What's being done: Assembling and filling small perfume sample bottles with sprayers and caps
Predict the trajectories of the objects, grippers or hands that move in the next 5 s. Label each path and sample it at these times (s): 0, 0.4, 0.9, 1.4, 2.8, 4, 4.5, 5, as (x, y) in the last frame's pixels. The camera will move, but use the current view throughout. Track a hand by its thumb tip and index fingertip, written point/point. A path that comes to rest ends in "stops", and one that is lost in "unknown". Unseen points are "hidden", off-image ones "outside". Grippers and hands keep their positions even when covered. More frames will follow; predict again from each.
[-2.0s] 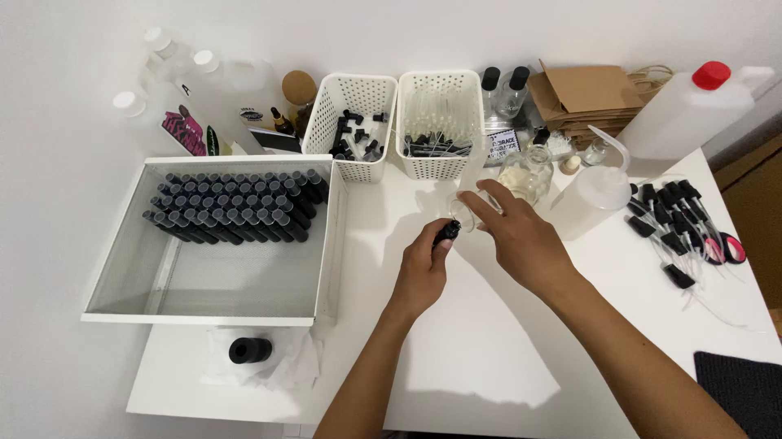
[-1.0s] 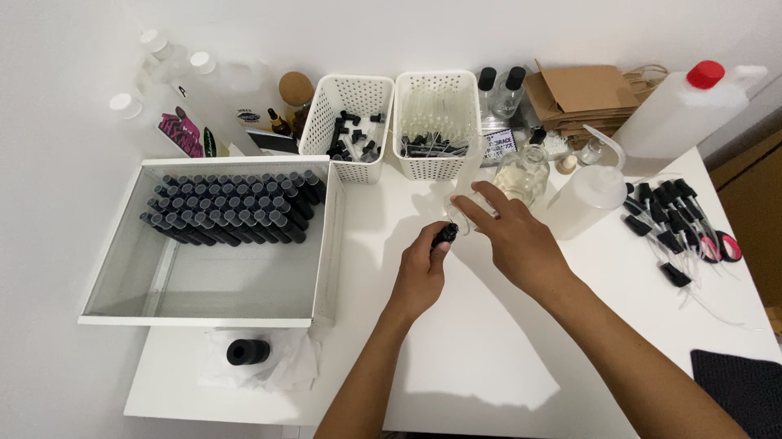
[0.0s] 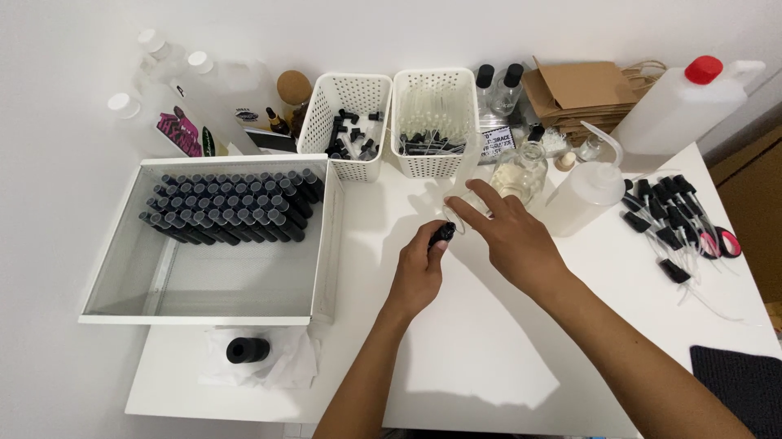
small black sample bottle: (441, 234) (440, 234) (438, 233) (419, 238) (441, 231) (463, 261) (435, 271) (403, 258)
small clear glass beaker: (462, 211) (459, 209) (457, 203) (490, 239) (514, 284) stops
black sprayer with dip tube: hidden hidden hidden hidden (720, 212) (492, 257) (465, 267) (424, 242)
left hand: (440, 241)/(446, 223) (439, 240)/(445, 223) (437, 238)/(444, 222) (423, 244)/(420, 227) (449, 239)/(441, 221) (469, 266)/(472, 250) (447, 278)/(445, 253) (412, 263)/(410, 238)
right hand: (504, 235)/(453, 199) (505, 234)/(449, 198) (484, 216)/(436, 200) (495, 265)/(520, 234) (705, 216)/(740, 203) (499, 266)/(483, 246) (450, 257)/(483, 279) (416, 249)/(432, 255)

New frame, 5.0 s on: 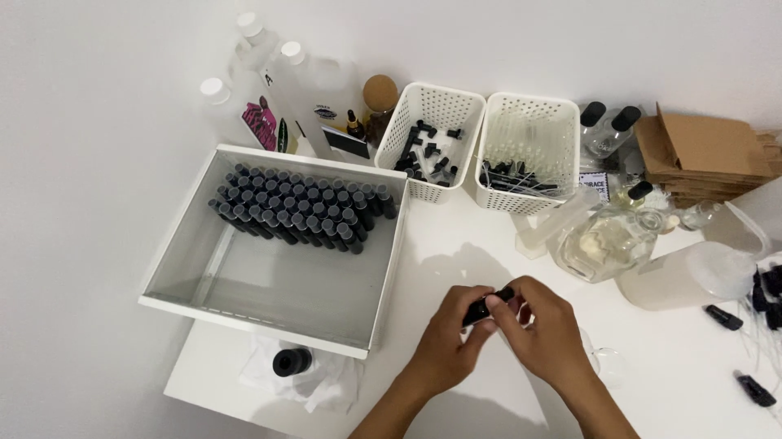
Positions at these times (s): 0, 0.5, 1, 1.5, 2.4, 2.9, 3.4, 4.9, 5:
small black sample bottle: (478, 310) (505, 289) (527, 303) (540, 259) (584, 308) (574, 300) (513, 321) (552, 326) (511, 268)
black sprayer with dip tube: (502, 295) (524, 279) (536, 277) (562, 247) (623, 285) (590, 271) (510, 308) hidden hidden
small clear cap: hidden hidden hidden hidden hidden (460, 122) (516, 311) hidden (483, 250)
left hand: (490, 321)/(490, 291) (496, 295)/(509, 298) (527, 308)/(532, 289) (545, 263)/(546, 256) (428, 149)/(433, 146) (454, 133)/(464, 109) (528, 321)/(531, 302) (562, 308)/(574, 300) (503, 264)/(503, 247)
right hand: (493, 301)/(508, 310) (504, 285)/(520, 279) (534, 292)/(519, 266) (543, 253)/(536, 245) (606, 294)/(592, 278) (581, 281)/(561, 270) (524, 305)/(518, 338) (563, 289)/(535, 278) (618, 318)/(572, 265)

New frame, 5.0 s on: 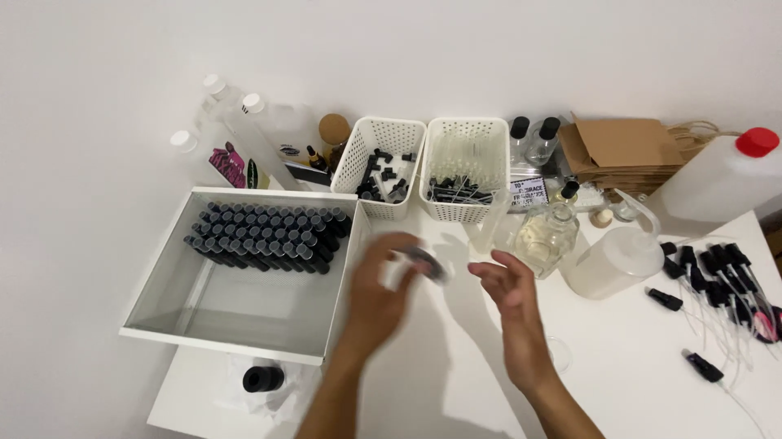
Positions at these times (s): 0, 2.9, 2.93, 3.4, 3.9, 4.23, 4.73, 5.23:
small black sample bottle: (426, 266) (332, 240) (332, 239) (331, 237) hidden hidden hidden hidden
small clear cap: (401, 252) (332, 235) (332, 234) (331, 233) hidden hidden hidden hidden
left hand: (419, 263)/(418, 248) (334, 240)/(330, 228) (334, 241)/(330, 229) (334, 241)/(330, 230) (333, 239)/(330, 218) (368, 233)/(361, 213) (399, 250)/(390, 231) (354, 240)/(341, 226)

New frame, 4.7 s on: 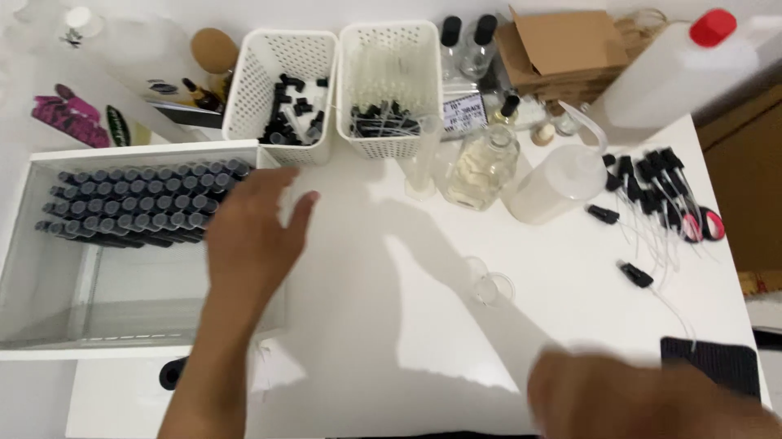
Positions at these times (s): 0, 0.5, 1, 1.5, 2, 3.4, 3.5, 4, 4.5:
small clear glass beaker: (485, 283) (485, 283) (485, 283) (485, 283) (485, 283) (495, 276) (507, 265) (521, 250) (594, 259)
left hand: (311, 198)/(296, 174) (247, 194)/(226, 179) (237, 197)/(221, 177) (238, 199)/(222, 180) (239, 198)/(221, 179) (407, 217)/(397, 196) (402, 222)/(393, 201) (397, 225)/(391, 206) (394, 225)/(392, 208)

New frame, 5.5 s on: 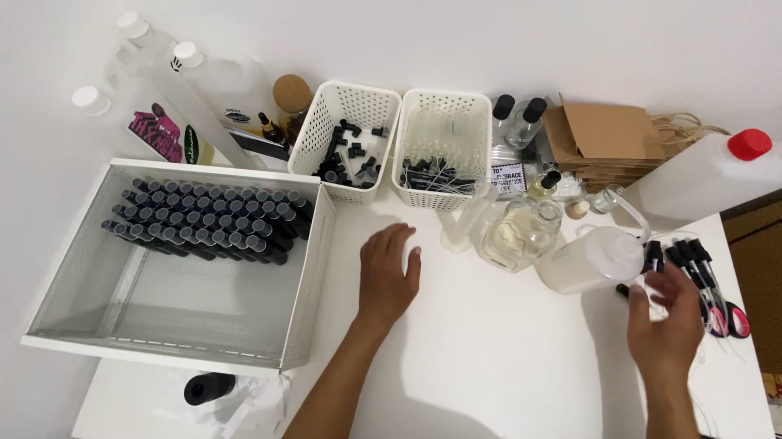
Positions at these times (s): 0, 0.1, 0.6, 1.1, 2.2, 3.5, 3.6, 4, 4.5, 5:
clear graduated cylinder: (466, 219) (466, 219) (466, 219) (438, 227) (452, 240) stops
glass bottle of pale liquid: (519, 235) (519, 235) (519, 235) (519, 235) (517, 271) (518, 255) (517, 254) (520, 257) stops
left hand: (415, 251)/(414, 232) (413, 238)/(412, 220) (458, 255)/(450, 229) (434, 257)/(426, 242) (438, 272)/(437, 245) stops
right hand: (636, 288)/(666, 266) (639, 304)/(652, 297) (581, 325)/(569, 327) (557, 304)/(583, 280) (489, 286)/(548, 260) (491, 285)/(503, 223) (489, 287)/(501, 224) (493, 289)/(500, 221) stops

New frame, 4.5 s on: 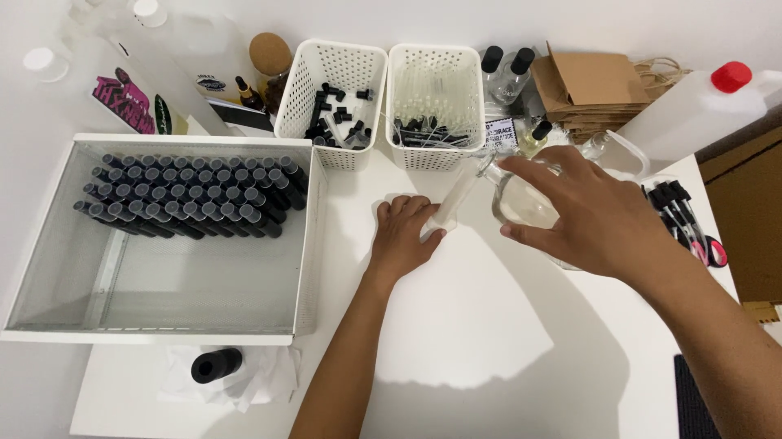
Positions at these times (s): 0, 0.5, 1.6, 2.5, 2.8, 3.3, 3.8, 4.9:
glass bottle of pale liquid: (530, 201) (534, 201) (536, 202) (537, 202) (528, 208) (518, 193) (525, 172) (525, 172)
plastic squeeze wash bottle: (621, 174) (621, 174) (621, 174) (621, 174) (621, 174) (621, 174) (621, 174) (573, 238)
right hand: (507, 230)/(506, 164) (509, 229)/(503, 163) (514, 229)/(501, 160) (517, 231)/(502, 158) (503, 237)/(516, 162) (493, 211)/(541, 165) (517, 189)/(578, 149) (545, 271)/(595, 208)

